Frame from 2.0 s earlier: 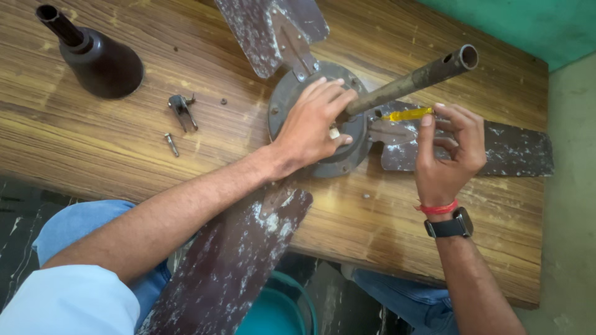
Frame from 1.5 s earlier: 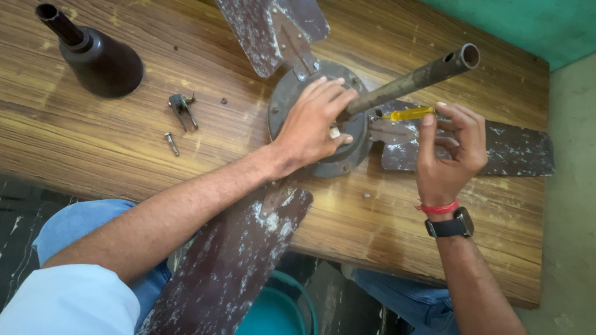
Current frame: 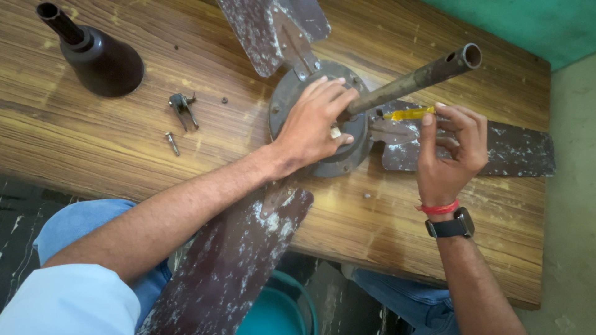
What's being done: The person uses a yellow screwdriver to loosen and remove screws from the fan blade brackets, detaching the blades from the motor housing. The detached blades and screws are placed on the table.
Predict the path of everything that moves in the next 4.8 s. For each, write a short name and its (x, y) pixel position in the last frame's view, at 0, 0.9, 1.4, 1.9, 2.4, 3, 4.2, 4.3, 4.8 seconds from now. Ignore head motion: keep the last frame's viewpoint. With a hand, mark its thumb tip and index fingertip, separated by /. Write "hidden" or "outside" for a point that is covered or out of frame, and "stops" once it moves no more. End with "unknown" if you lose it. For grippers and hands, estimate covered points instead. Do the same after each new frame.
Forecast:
yellow screwdriver: (410, 114) (408, 114) (410, 118) (420, 139) (402, 140) (399, 169) (383, 184) hidden hidden
small metal screw: (373, 119) (373, 119) (373, 119) (373, 119) (377, 122) (373, 172) (368, 193) stops
right hand: (429, 115)/(437, 106) (430, 115)/(436, 104) (431, 117)/(436, 106) (439, 117)/(419, 111) (380, 126)/(382, 119) (376, 177)/(372, 169) (370, 190)/(363, 186) stops

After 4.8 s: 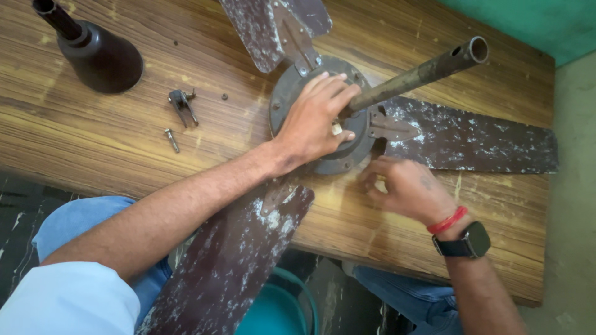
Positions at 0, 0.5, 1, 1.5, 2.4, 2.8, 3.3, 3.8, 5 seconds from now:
yellow screwdriver: hidden hidden hidden hidden hidden hidden (410, 148) (417, 148) (394, 167)
worn brown fan blade: (469, 141) (469, 141) (469, 141) (469, 141) (469, 141) (469, 141) (478, 138) (481, 139) (490, 144)
small metal screw: (367, 190) (366, 190) (365, 189) (365, 189) (355, 192) stops
left hand: (353, 139)/(358, 90) (353, 139)/(358, 91) (352, 138)/(357, 91) (353, 137)/(357, 92) (352, 138)/(357, 90) (352, 138)/(357, 89) (352, 139)/(358, 86) (351, 137)/(357, 87) (358, 121)/(353, 74)
right hand: (372, 189)/(367, 184) (366, 189)/(362, 181) (365, 202)/(374, 189) (366, 194)/(366, 183) (354, 196)/(352, 190) (361, 176)/(369, 172) (393, 157)/(398, 149) (396, 147)/(405, 139) (372, 163)/(381, 137)

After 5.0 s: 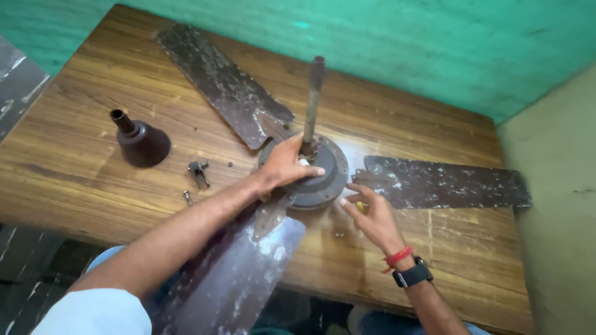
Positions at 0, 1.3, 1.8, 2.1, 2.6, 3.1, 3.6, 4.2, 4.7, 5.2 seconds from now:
yellow screwdriver: (360, 206) hidden (328, 279) (324, 279) (311, 293) (316, 298) (321, 304) (333, 301) (358, 269) outside
ceiling fan motor with downrod and blades: (305, 171) (308, 167) (307, 170) (312, 170) (309, 179) (305, 176) (303, 181) (302, 184) (303, 186) (309, 187)
left hand: (322, 171)/(315, 140) (324, 170)/(318, 137) (325, 170)/(315, 138) (340, 134)/(322, 114) (332, 102)/(325, 132) (344, 201)/(314, 174) (256, 273)/(269, 266) (204, 270)/(236, 252) (204, 257)/(237, 240) (218, 245)/(251, 231)
right hand: (341, 203)/(347, 184) (308, 227)/(301, 233) (307, 238)/(300, 241) (309, 233)/(304, 235) (297, 241)/(290, 244) (305, 247)/(296, 233) (297, 251)/(288, 259) (298, 253)/(290, 254) (337, 247)/(327, 235) (400, 324)/(401, 315)

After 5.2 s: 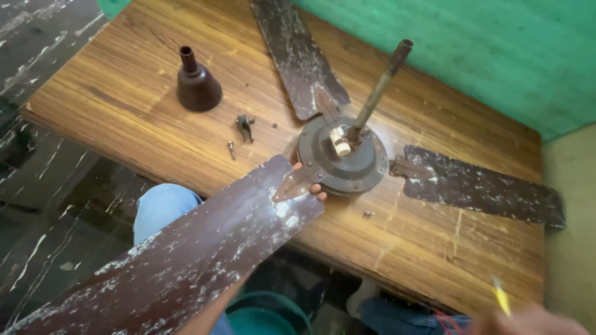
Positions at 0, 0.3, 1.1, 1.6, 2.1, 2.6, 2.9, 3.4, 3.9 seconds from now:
yellow screwdriver: (502, 299) hidden hidden hidden (340, 167) (334, 152) (334, 156) (331, 157) (328, 160)
ceiling fan motor with downrod and blades: (343, 155) (340, 156) (344, 154) (337, 149) (329, 153) stops
left hand: (249, 191)/(280, 185) (257, 187)/(288, 182) (267, 184)/(296, 179) (268, 182)/(296, 176) (262, 178)/(293, 169) (266, 175)/(297, 169) (269, 172)/(298, 169) stops
right hand: (436, 271)/(439, 263) (443, 277)/(453, 264) (444, 284)/(472, 252) (450, 254)/(478, 193) (348, 152)/(345, 143) (337, 155)/(351, 126) (336, 162)/(349, 132) (333, 164)/(342, 131) (333, 162)/(337, 141)

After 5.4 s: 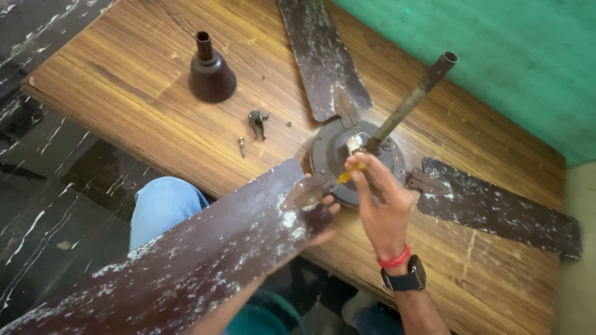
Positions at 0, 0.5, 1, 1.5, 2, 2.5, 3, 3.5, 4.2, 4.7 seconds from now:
yellow screwdriver: (348, 174) (350, 176) (356, 178) (361, 181) (351, 175) (346, 172) (349, 181) stops
left hand: (283, 190)/(312, 182) (356, 318)/(344, 322) (381, 167)/(366, 157) (315, 174)/(296, 153) (313, 192)/(304, 193) (314, 191)/(309, 191) (322, 203)/(317, 203) (316, 198)/(312, 197) stops
right hand: (355, 173)/(359, 150) (354, 177)/(359, 153) (360, 183)/(363, 165) (360, 180)/(367, 161) (353, 175)/(358, 157) (350, 179)/(353, 160) (349, 185)/(354, 166) stops

